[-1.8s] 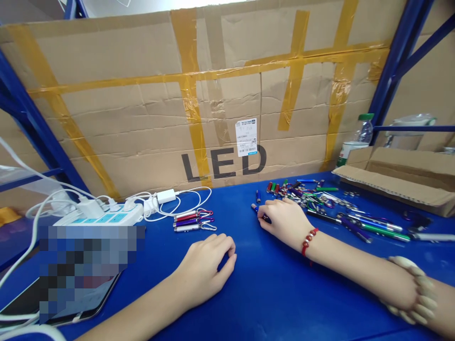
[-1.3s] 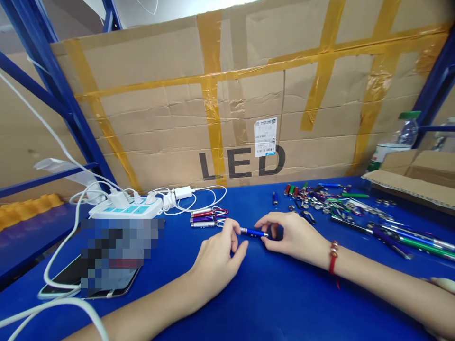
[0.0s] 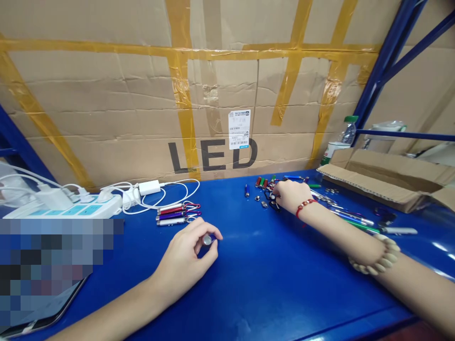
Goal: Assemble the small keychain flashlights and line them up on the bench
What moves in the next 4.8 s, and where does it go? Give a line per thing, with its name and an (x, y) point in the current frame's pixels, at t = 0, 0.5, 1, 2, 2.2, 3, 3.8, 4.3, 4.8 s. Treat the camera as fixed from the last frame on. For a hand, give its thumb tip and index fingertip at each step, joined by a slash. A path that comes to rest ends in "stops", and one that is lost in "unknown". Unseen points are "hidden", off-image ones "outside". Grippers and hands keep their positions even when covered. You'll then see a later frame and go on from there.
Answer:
left hand: (213, 242)/(221, 243) (223, 239)/(225, 239) (222, 236)/(207, 255) (223, 235)/(211, 258) stops
right hand: (281, 196)/(276, 195) (281, 193)/(274, 195) (276, 193)/(267, 190) (268, 193)/(267, 188) (268, 192)/(266, 188) (267, 192)/(264, 190) stops

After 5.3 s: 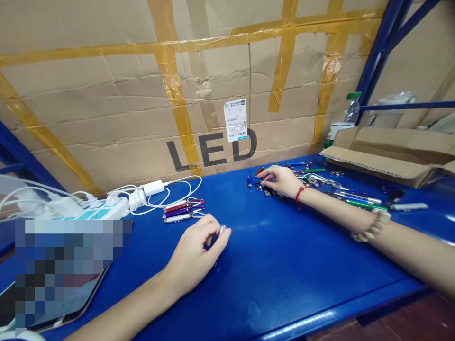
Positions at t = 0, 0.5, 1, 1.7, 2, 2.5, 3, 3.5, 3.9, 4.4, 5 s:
right hand: (263, 182)/(257, 178) (264, 183)/(262, 183) (265, 184)/(263, 182) (267, 183)/(264, 177) (263, 183)/(258, 181) (262, 184)/(260, 185) (263, 185)/(262, 185) (265, 185)/(267, 184) (265, 185)/(267, 186) (266, 181)/(267, 182) (273, 186)/(273, 186)

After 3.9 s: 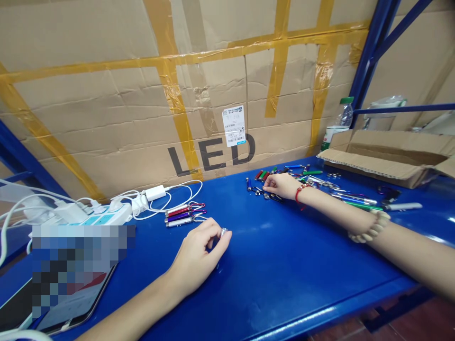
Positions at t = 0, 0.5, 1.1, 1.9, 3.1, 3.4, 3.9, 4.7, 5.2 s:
right hand: (264, 188)/(266, 189) (265, 184)/(266, 185) (272, 189)/(272, 189) (266, 190)/(267, 191) (260, 187)/(256, 186) (260, 187)/(254, 186) (259, 188)/(257, 190) (240, 219)/(240, 218) (236, 222)/(234, 221)

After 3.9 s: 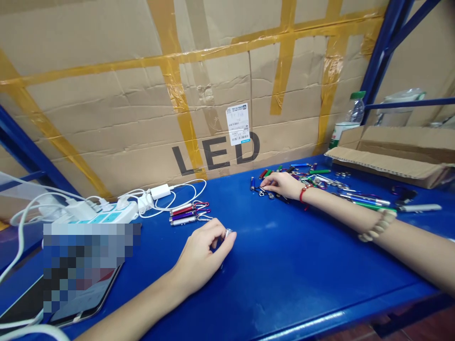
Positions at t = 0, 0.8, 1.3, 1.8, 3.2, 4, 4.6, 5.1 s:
blue flashlight body: (222, 238) (221, 237) (222, 238) (222, 240) (219, 243) (219, 229) (219, 228) (223, 232)
silver button battery: hidden (242, 219) (239, 224) (234, 224) (235, 229) (238, 226) (230, 217) (225, 226)
left hand: (233, 231)/(224, 252) (233, 231)/(221, 251) (232, 231)/(219, 249) (232, 234)/(220, 251) (229, 238)/(220, 256) (228, 225)/(224, 242) (225, 224)/(228, 235) (228, 232)/(233, 238)
right hand: (263, 188)/(261, 189) (243, 219)/(243, 217) (240, 221)/(237, 221) (237, 226)/(236, 225) (247, 174)/(247, 170) (240, 235)/(237, 229) (234, 217)/(233, 218) (233, 227)/(232, 227)

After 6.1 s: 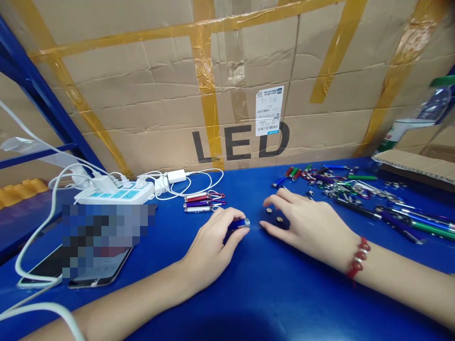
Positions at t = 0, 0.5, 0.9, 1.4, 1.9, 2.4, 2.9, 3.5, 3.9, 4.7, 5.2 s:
blue flashlight body: (239, 224) (239, 224) (241, 229) (242, 231) (242, 233) (246, 234) (239, 227) (232, 221) (235, 227) (241, 233) (241, 232)
silver button battery: (269, 210) (254, 225) (254, 222) (253, 221) (255, 223) (251, 226) hidden hidden hidden hidden hidden
silver button battery: (279, 219) (279, 219) (279, 219) (279, 219) (279, 219) (279, 219) (279, 219) (266, 209) (263, 214) (254, 223) hidden
left hand: (246, 226)/(247, 225) (247, 227)/(252, 229) (250, 231)/(250, 240) (249, 231)/(254, 236) (251, 234)/(252, 241) (253, 237)/(251, 240) (247, 227)/(249, 233) (238, 222)/(238, 216) (244, 226)/(245, 224) (251, 237)/(254, 220) (249, 233)/(253, 226)
right hand: (265, 219)/(268, 210) (263, 228)/(254, 232) (258, 222)/(256, 224) (258, 222)/(251, 225) (257, 222)/(260, 224) (252, 226)/(253, 232) (263, 213)/(263, 207) (267, 210)/(265, 210) (262, 214)/(264, 216) (251, 228)/(246, 222) (280, 197)/(275, 191)

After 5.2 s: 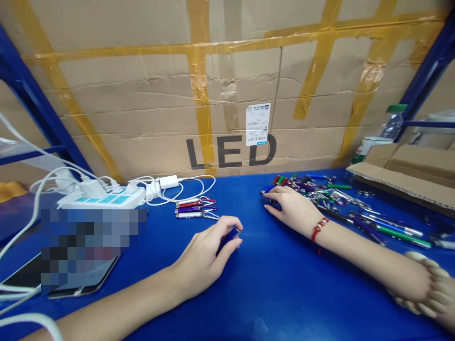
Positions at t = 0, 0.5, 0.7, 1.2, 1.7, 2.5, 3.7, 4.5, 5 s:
small flashlight end cap: (263, 193) (252, 208) (247, 214) (242, 229) (242, 230) (244, 230) (244, 233) (244, 229) (244, 228)
right hand: (267, 204)/(263, 198) (256, 209)/(251, 209) (249, 216)/(245, 214) (243, 232)/(238, 232) (245, 232)/(240, 230) (246, 232)/(240, 230) (239, 238)/(248, 239) (239, 235)/(244, 234) (238, 233)/(243, 233)

